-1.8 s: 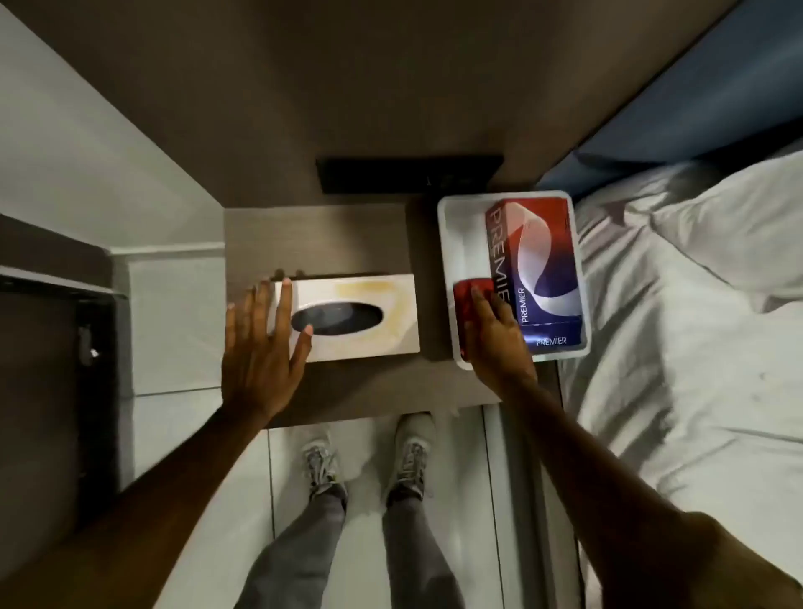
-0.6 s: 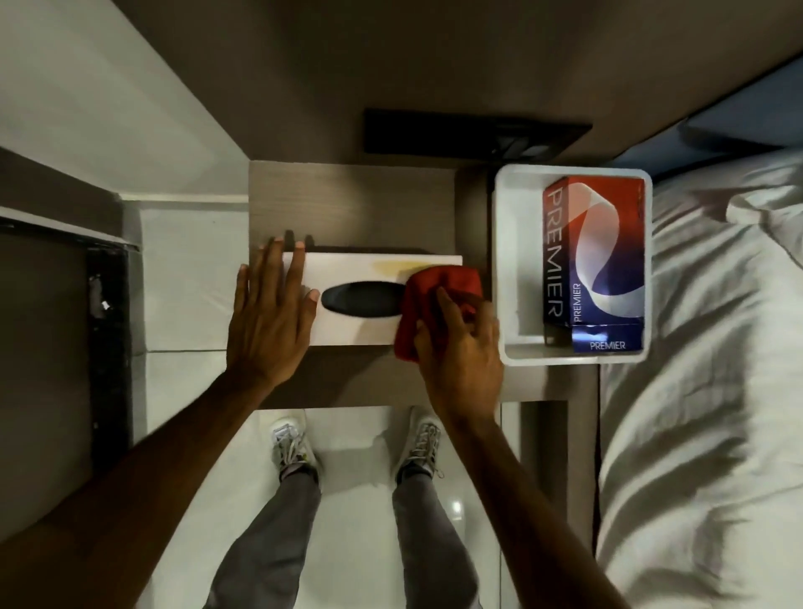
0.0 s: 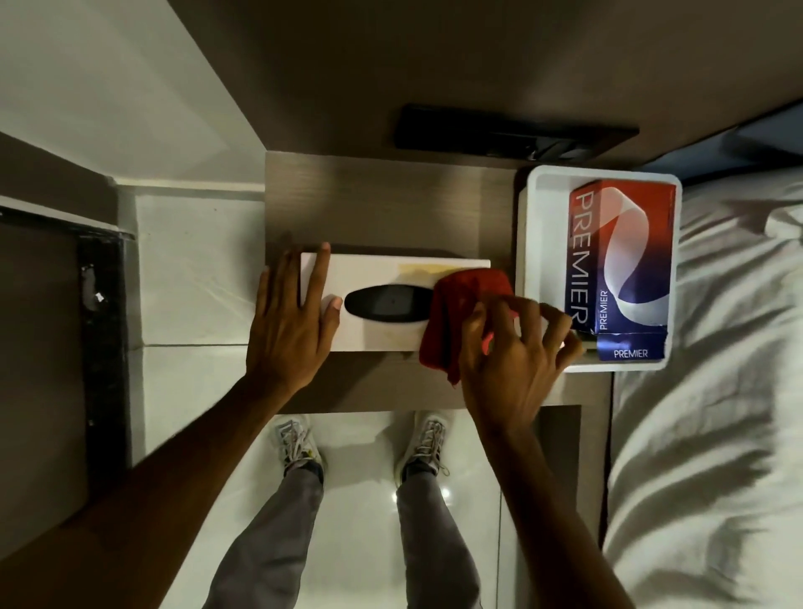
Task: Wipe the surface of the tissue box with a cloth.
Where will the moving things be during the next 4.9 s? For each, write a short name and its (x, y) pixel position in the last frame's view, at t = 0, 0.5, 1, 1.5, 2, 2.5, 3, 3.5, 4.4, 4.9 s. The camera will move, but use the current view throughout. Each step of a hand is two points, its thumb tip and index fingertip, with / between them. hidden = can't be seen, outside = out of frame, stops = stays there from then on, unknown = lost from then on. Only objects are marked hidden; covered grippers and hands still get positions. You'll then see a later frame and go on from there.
red cloth: (462, 314) (442, 325) (400, 268) (398, 268) (371, 265) (355, 278) (364, 295) (420, 337) (432, 333) (448, 311)
left hand: (335, 295)/(317, 250) (334, 295)/(316, 250) (324, 296)/(311, 249) (325, 296)/(312, 249) (315, 305)/(299, 259) (319, 306)/(299, 260) (315, 301)/(300, 255) stops
right hand: (482, 310)/(493, 297) (433, 334)/(466, 293) (369, 306)/(394, 256) (383, 314)/(390, 254) (352, 301)/(357, 239) (352, 327)/(336, 264) (357, 353)/(362, 278) (394, 362)/(428, 321) (420, 349)/(456, 302) (433, 326)/(477, 294)

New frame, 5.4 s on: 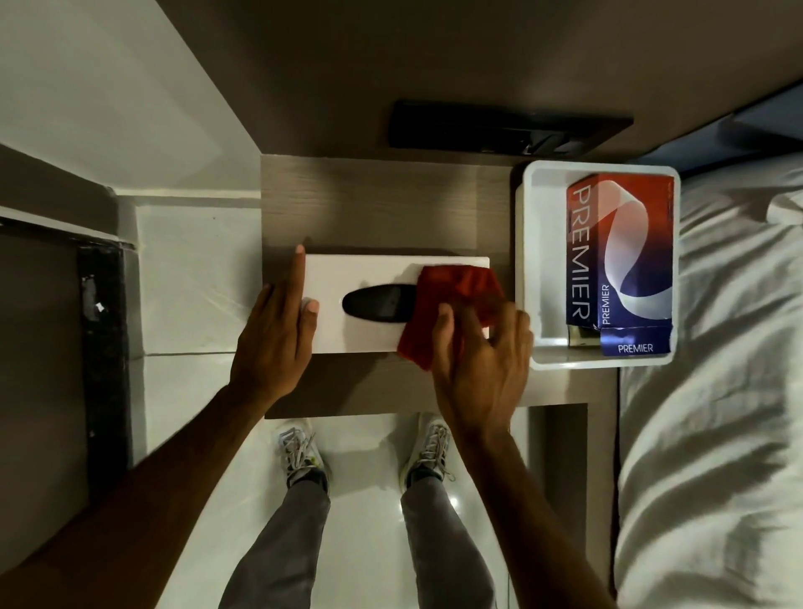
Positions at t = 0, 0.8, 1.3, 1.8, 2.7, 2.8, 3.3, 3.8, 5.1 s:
red cloth: (452, 309) (445, 277) (393, 257) (370, 255) (413, 314) (371, 316) (377, 310) (456, 305) (569, 294)
right hand: (445, 310)/(457, 301) (422, 277)/(471, 242) (358, 266)/(393, 230) (350, 267)/(369, 234) (382, 335)/(418, 294) (342, 342)/(368, 296) (355, 338)/(378, 292) (438, 319)/(475, 283) (554, 312)/(587, 286)

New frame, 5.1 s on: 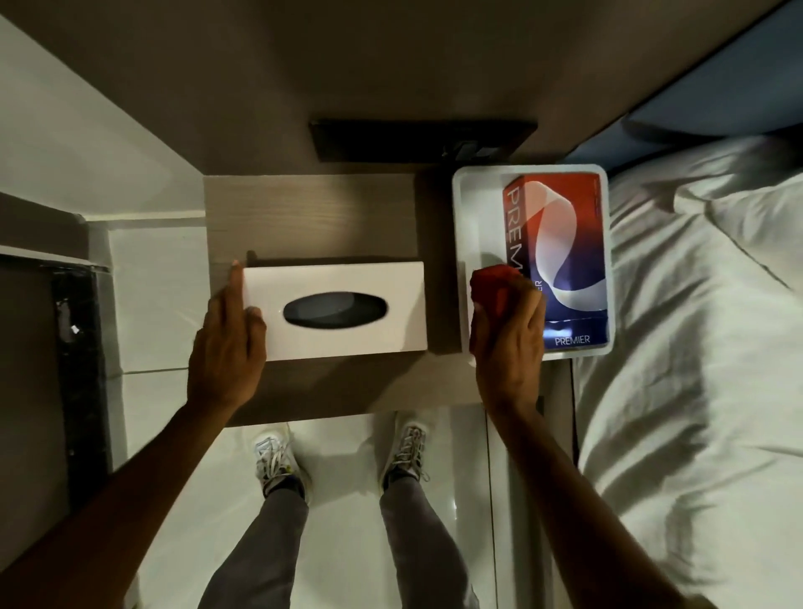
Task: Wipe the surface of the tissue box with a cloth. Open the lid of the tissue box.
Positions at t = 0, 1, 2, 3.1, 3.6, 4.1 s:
red cloth: (494, 291) (488, 306) stops
white tissue box lid with oval slot: (335, 310) (342, 310) (360, 301) (356, 392) (350, 365) (342, 361)
left hand: (255, 309)/(236, 266) (292, 305)/(247, 304) (296, 297)/(267, 286) (256, 395)/(249, 403) (243, 359)/(251, 368) (247, 355)/(253, 369)
right hand: (481, 309)/(511, 283) (373, 307)/(423, 299) (383, 291)/(430, 281) (397, 366)/(425, 361) (397, 334)/(424, 337) (391, 336)/(419, 340)

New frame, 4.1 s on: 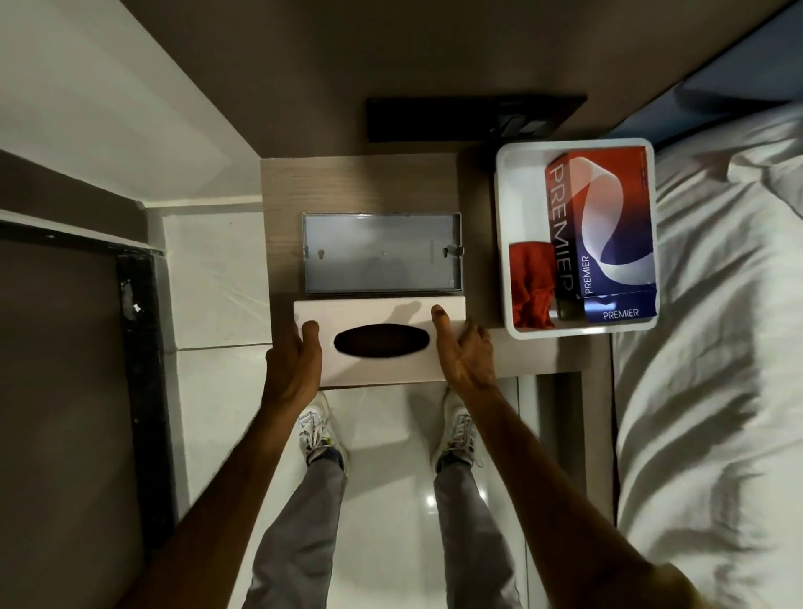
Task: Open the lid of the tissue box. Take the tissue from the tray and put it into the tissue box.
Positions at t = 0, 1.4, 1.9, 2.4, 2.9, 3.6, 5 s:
white tissue box lid with oval slot: (380, 340) (328, 344) (328, 344) (328, 344) (328, 344) (328, 344) (399, 352)
red and blue Premier tissue carton: (602, 234) (645, 212) (660, 219) (659, 204) (647, 213) (600, 225) (600, 225)
stack of white tissues: hidden hidden (704, 222) (663, 230) (672, 277) (500, 292) (376, 245)
left hand: (305, 323)/(308, 338) (664, 256)/(622, 210) (646, 220)/(658, 181) (663, 218)/(674, 181) (632, 260)/(622, 231) (421, 289)/(452, 289) (338, 348)/(314, 332)
right hand: (438, 308)/(462, 314) (708, 236)/(704, 227) (745, 235)/(760, 206) (652, 254)/(654, 205) (706, 308)/(687, 277) (583, 277)/(572, 249) (418, 342)/(457, 332)

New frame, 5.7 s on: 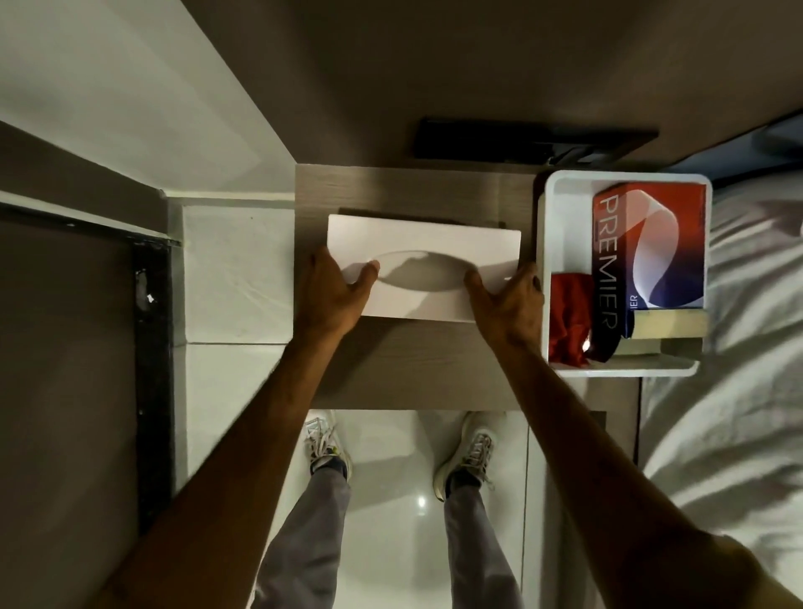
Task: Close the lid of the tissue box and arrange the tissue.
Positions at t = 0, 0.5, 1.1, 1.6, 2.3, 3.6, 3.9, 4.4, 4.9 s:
white tissue box lid with oval slot: (422, 269) (420, 276) (420, 275) (420, 271) (412, 283) stops
stack of white tissues: (422, 271) (422, 271) (422, 271) (422, 271) (422, 271) (398, 282) (400, 283) (415, 281) (415, 281)
left hand: (378, 262)/(338, 247) (376, 265)/(332, 254) (374, 264)/(329, 256) (374, 259)/(330, 253) (367, 280)/(324, 262) (366, 279)/(324, 264) (367, 280)/(325, 267) (366, 307)/(337, 259) (370, 314)/(339, 261)
right hand: (468, 268)/(524, 263) (463, 271)/(508, 261) (464, 270)/(518, 255) (465, 266)/(514, 254) (456, 275)/(485, 257) (421, 284)/(425, 269) (422, 291)/(429, 271) (451, 299)/(485, 259) (472, 306)/(516, 259)

